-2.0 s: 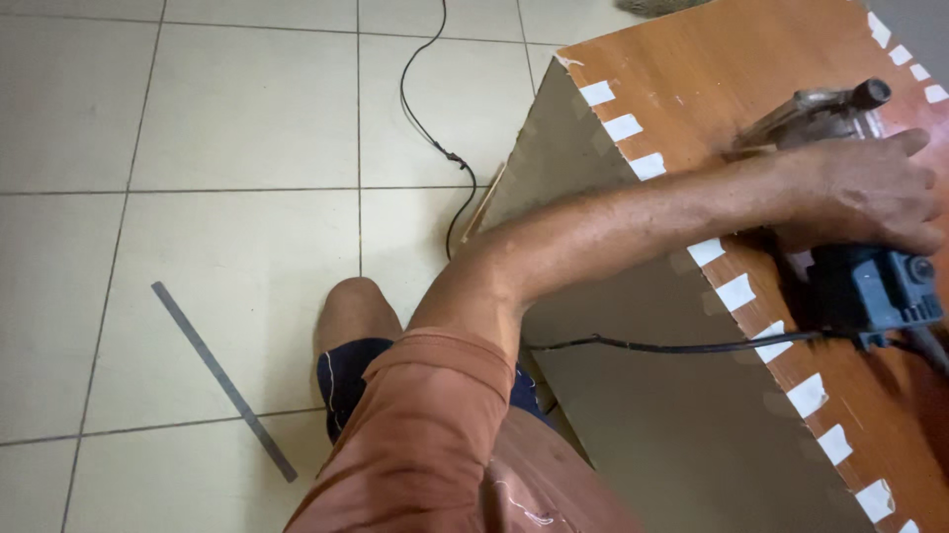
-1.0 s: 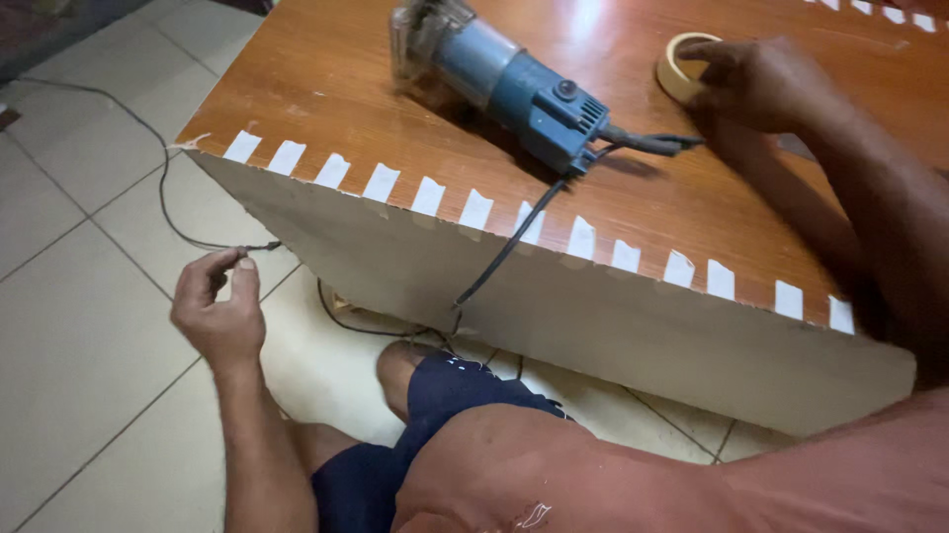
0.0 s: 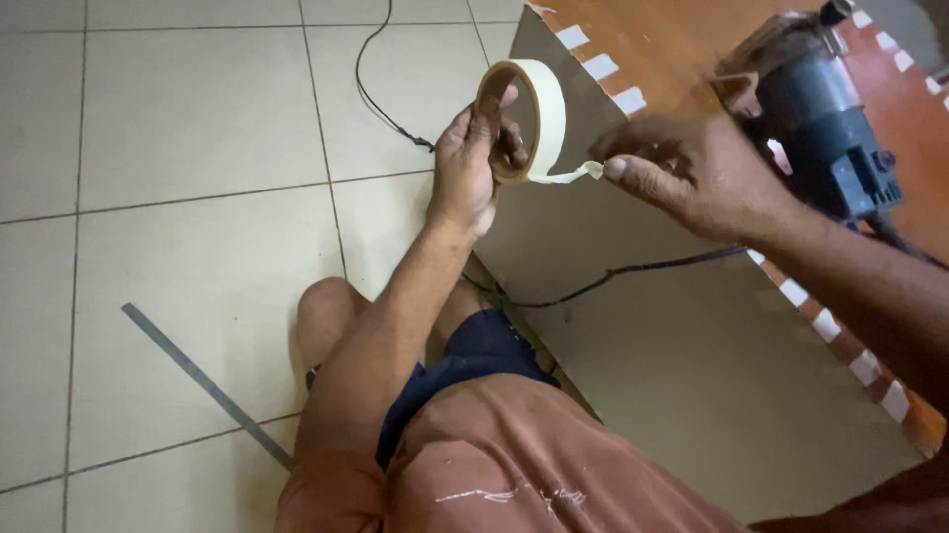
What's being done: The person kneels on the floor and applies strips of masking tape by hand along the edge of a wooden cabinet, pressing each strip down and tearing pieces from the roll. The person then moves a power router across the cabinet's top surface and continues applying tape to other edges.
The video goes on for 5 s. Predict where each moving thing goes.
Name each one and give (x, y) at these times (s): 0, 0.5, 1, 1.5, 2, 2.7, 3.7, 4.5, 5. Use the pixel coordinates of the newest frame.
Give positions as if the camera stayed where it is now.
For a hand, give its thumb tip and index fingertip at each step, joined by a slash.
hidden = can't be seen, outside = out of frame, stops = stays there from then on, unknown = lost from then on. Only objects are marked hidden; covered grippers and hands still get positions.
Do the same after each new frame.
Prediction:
roll of masking tape: (522, 121) (493, 165) (510, 165) (494, 127) (495, 178) (527, 93) (496, 80) (499, 91) (502, 125)
left hand: (484, 105)/(512, 94) (419, 160)/(461, 121) (544, 165)/(535, 126) (520, 132)/(518, 128) (483, 127)/(497, 133) (533, 114)/(543, 70) (533, 24)/(516, 42) (533, 33)/(528, 48) (506, 80)/(513, 94)
right hand: (608, 161)/(601, 151) (568, 164)/(569, 176) (568, 132)/(586, 126) (577, 128)/(575, 79) (541, 146)/(549, 129) (551, 88)/(585, 22) outside (533, 11)/outside (524, 55)/(547, 44)

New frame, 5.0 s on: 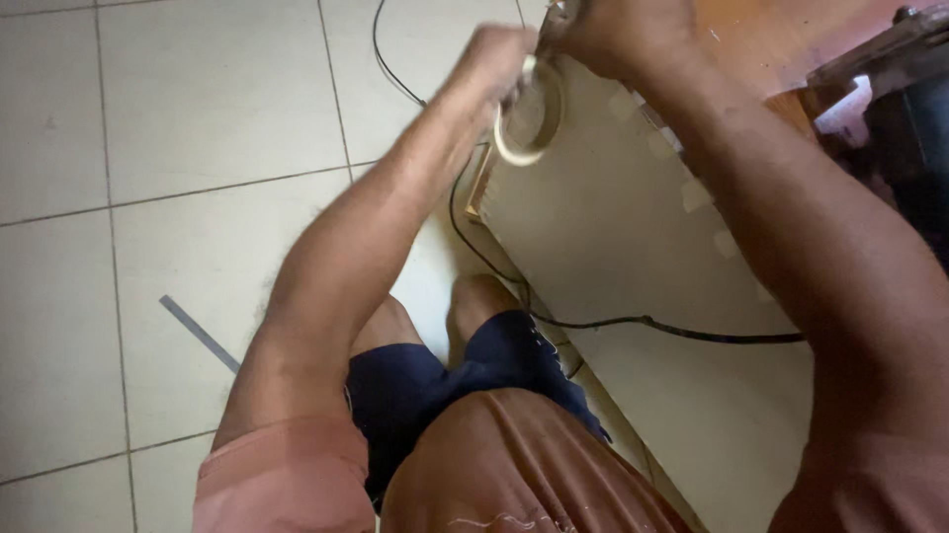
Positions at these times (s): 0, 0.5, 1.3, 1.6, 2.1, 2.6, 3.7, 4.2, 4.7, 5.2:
roll of masking tape: (528, 113) (435, 243) (470, 409) (488, 383) (458, 325) (588, 37) outside outside outside outside
left hand: (533, 58)/(541, 74) (419, 201)/(426, 197) (471, 410)/(464, 392) (484, 377)/(487, 367) (470, 310)/(428, 292) (633, 57)/(616, 57) outside/(759, 1) outside unknown
right hand: (554, 31)/(584, 14) outside (695, 29)/(707, 11) (793, 64)/(799, 42) (683, 67)/(749, 8) (642, 80)/(701, 50) outside (776, 5)/(819, 20) (791, 4)/(833, 23) outside/(835, 22)

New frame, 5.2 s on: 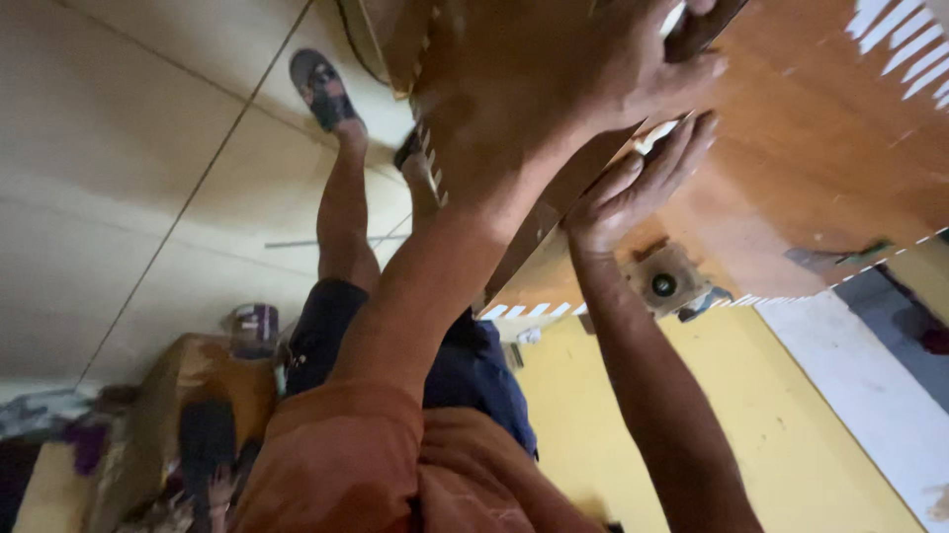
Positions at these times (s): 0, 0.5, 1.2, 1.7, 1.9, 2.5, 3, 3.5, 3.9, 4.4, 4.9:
roll of masking tape: (675, 21) outside (588, 41) (609, 3) outside hidden hidden outside (586, 51) hidden hidden
left hand: (713, 58)/(694, 5) (682, 50)/outside (566, 92)/(598, 73) (618, 26)/outside (683, 4)/outside (634, 2)/outside outside outside (582, 94)/(656, 41) (611, 58)/(594, 46) (636, 39)/(622, 21)
right hand: (641, 153)/(693, 116) (621, 149)/(653, 125) (635, 125)/(695, 82) (636, 52)/(676, 45) (694, 22)/(736, 29) (656, 41)/(737, 59) (648, 0)/(755, 7) (624, 10)/(773, 24) (608, 99)/(666, 92) (646, 81)/(737, 91) (633, 53)/(778, 41)

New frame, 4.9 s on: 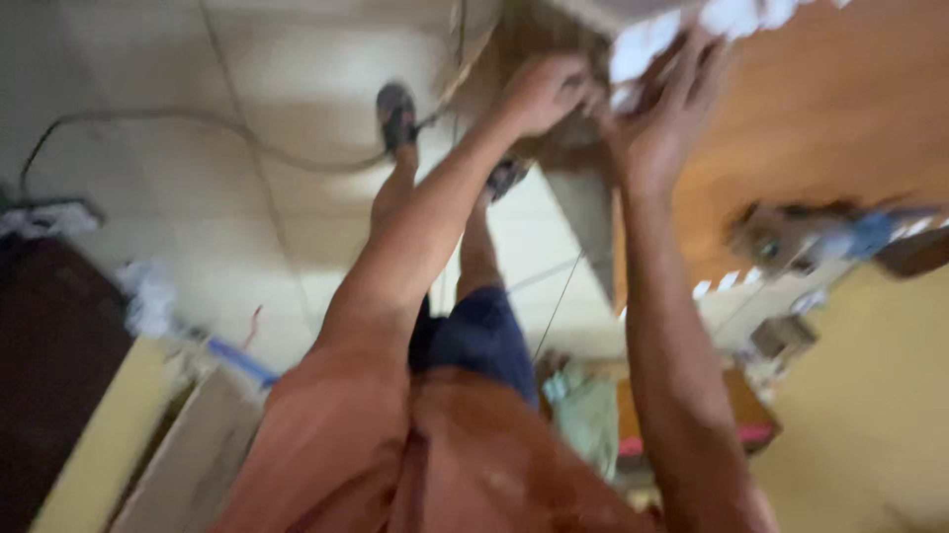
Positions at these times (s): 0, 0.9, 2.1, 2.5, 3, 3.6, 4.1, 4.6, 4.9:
roll of masking tape: hidden (578, 157) (555, 148) (555, 135) (577, 162) hidden hidden (563, 193) (567, 188)
left hand: (609, 88)/(597, 79) (593, 175)/(621, 134) (608, 112)/(596, 119) (569, 144)/(582, 120) (594, 173)/(590, 129) (591, 153)/(585, 155) (598, 140)/(597, 140) (568, 207)/(595, 181) (591, 206)/(600, 160)
right hand: (612, 97)/(714, 26) (608, 166)/(653, 131) (603, 127)/(681, 77) (587, 158)/(676, 116) (615, 162)/(648, 139) (619, 166)/(718, 118) (595, 155)/(666, 119) (578, 203)/(639, 174) (606, 193)/(636, 174)

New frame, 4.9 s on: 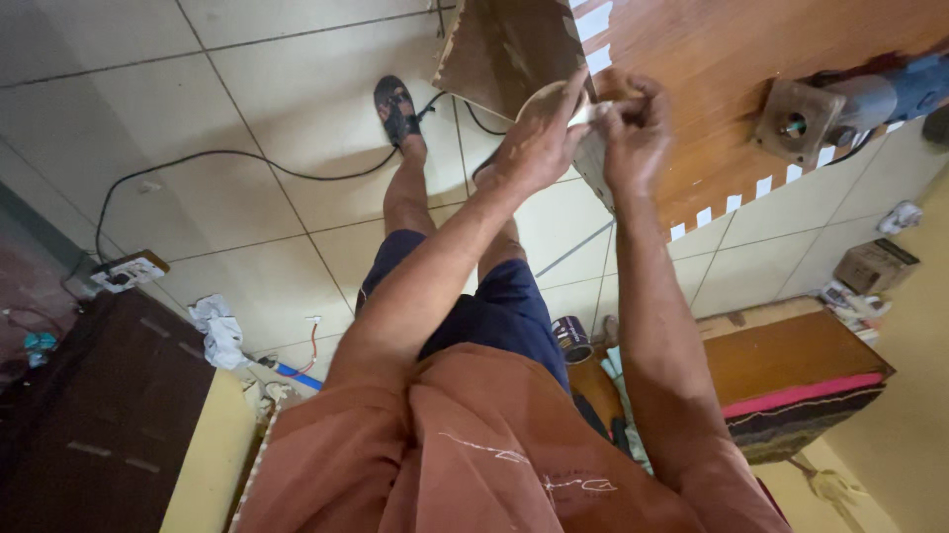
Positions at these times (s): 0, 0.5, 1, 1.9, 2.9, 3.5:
roll of masking tape: (555, 113) hidden hidden (568, 153) hidden hidden
left hand: (586, 126)/(582, 71) (587, 103)/(574, 105) (592, 88)/(589, 87) (575, 176)/(591, 136) (586, 130)/(576, 129) (589, 107)/(584, 117)
right hand: (602, 111)/(630, 81) (612, 97)/(698, 16) (583, 98)/(655, 27) (590, 162)/(613, 129) (601, 130)/(689, 47) (575, 121)/(629, 55)

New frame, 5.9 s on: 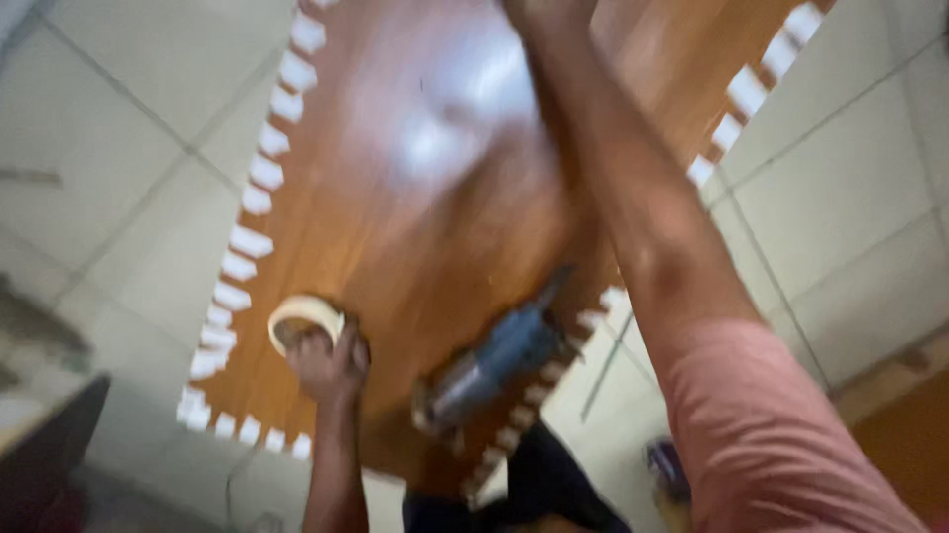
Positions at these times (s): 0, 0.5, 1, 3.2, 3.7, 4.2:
roll of masking tape: (305, 327) (308, 316) (321, 284) hidden hidden (409, 433)
left hand: (354, 325)/(355, 317) (356, 322)/(359, 314) (371, 294)/(368, 276) unknown

